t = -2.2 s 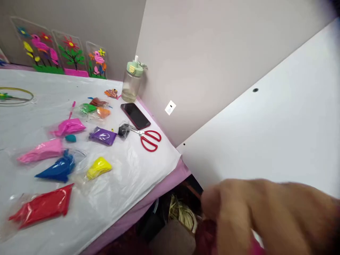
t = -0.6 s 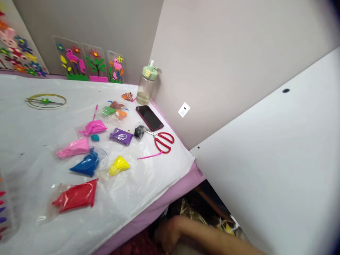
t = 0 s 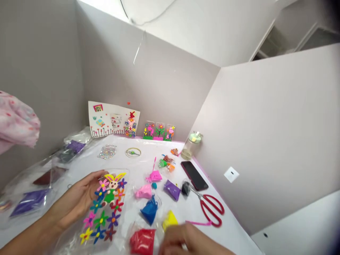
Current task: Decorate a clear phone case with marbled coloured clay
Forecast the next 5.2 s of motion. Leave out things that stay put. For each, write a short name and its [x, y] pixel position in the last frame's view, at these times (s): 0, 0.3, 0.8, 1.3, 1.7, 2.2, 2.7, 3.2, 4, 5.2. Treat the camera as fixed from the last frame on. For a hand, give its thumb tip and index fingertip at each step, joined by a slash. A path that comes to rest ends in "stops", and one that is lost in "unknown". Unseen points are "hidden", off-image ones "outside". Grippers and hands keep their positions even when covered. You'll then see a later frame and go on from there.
phone case with yellow-eared clay bunny and flowers: [105, 209] [111, 182] [127, 154] [129, 134] [118, 124] [118, 126] stops
phone case with pale pink clay bunny and flowers: [130, 126] [130, 126] [130, 126] [130, 126] [130, 126] [130, 126] [130, 126] [127, 143] [131, 128] [132, 126]
left hand: [107, 176]/[111, 173] [111, 158]/[112, 153] [123, 137]/[124, 135] [124, 129]/[125, 128] [115, 121]/[113, 119] [114, 124]/[116, 121] [114, 126]/[114, 123] [113, 124]/[114, 123] [114, 126]/[114, 126] [115, 121]/[119, 126]

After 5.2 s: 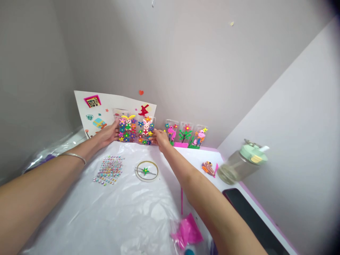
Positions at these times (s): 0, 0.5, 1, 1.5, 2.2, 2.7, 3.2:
phone case with yellow-eared clay bunny and flowers: [127, 129] [127, 128] [127, 128] [125, 125] [122, 120] [154, 129] [172, 129]
left hand: [120, 120]/[127, 125] [128, 134]/[129, 130] [128, 130]/[125, 127] unknown
right hand: [154, 129]/[153, 132] [150, 136]/[151, 134] [160, 136]/[161, 128] [171, 159]/[167, 155] [181, 151]/[179, 150] [152, 129]/[171, 112] [158, 125]/[180, 110]

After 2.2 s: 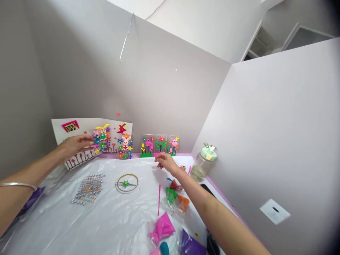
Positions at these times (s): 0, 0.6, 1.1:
phone case with yellow-eared clay bunny and flowers: [101, 140] [129, 145] [144, 143]
left hand: [97, 144]/[95, 140] [126, 150]/[125, 146] [137, 153]/[135, 151]
right hand: [157, 160]/[155, 159] [126, 145]/[143, 129] [131, 141]/[150, 127]

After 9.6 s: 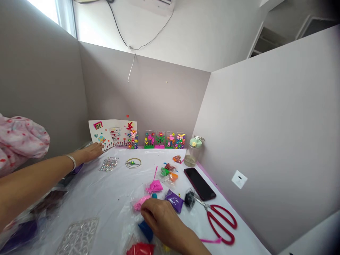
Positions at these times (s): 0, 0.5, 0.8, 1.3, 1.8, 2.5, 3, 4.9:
plain clear phone case: hidden hidden hidden [128, 157] [109, 197] stops
textured clear phone case: [78, 239] [78, 239] [78, 239] [78, 239] [78, 239] [78, 239] [78, 239] [42, 226]

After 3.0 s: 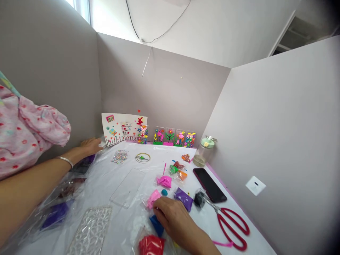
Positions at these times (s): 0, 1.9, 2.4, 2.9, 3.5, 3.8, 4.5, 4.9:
textured clear phone case: [90, 231] [66, 209] [60, 217] stops
small plastic bag of white clay: hidden hidden hidden hidden [126, 195] [133, 199] [150, 189] [147, 194]
left hand: [104, 146]/[102, 145] [88, 204]/[101, 185] unknown
right hand: [157, 210]/[157, 217] [157, 209]/[155, 215] [157, 209]/[156, 215] [159, 209]/[158, 215] [147, 211]/[146, 195] [141, 194]/[143, 193] [165, 175]/[166, 170] [156, 184]/[157, 186]

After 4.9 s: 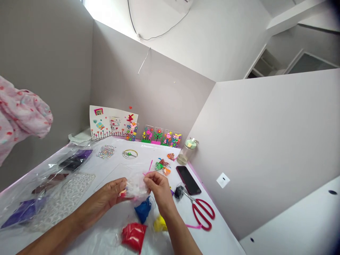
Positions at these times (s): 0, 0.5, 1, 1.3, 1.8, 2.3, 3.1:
small plastic bag of white clay: [135, 187] [130, 184] [124, 188] [128, 190] [130, 187] [133, 183] [131, 183]
left hand: [129, 182]/[133, 185] [119, 171]/[120, 177] [121, 174]/[124, 183] [126, 178]/[124, 190] [128, 180]/[129, 186] [130, 185]/[131, 192] [124, 179]/[124, 184]
right hand: [145, 178]/[145, 180] [152, 174]/[151, 176] [128, 197]/[126, 198] [132, 191]/[133, 193] [135, 191]/[132, 185] [135, 192]/[134, 181] [133, 190]/[134, 183]

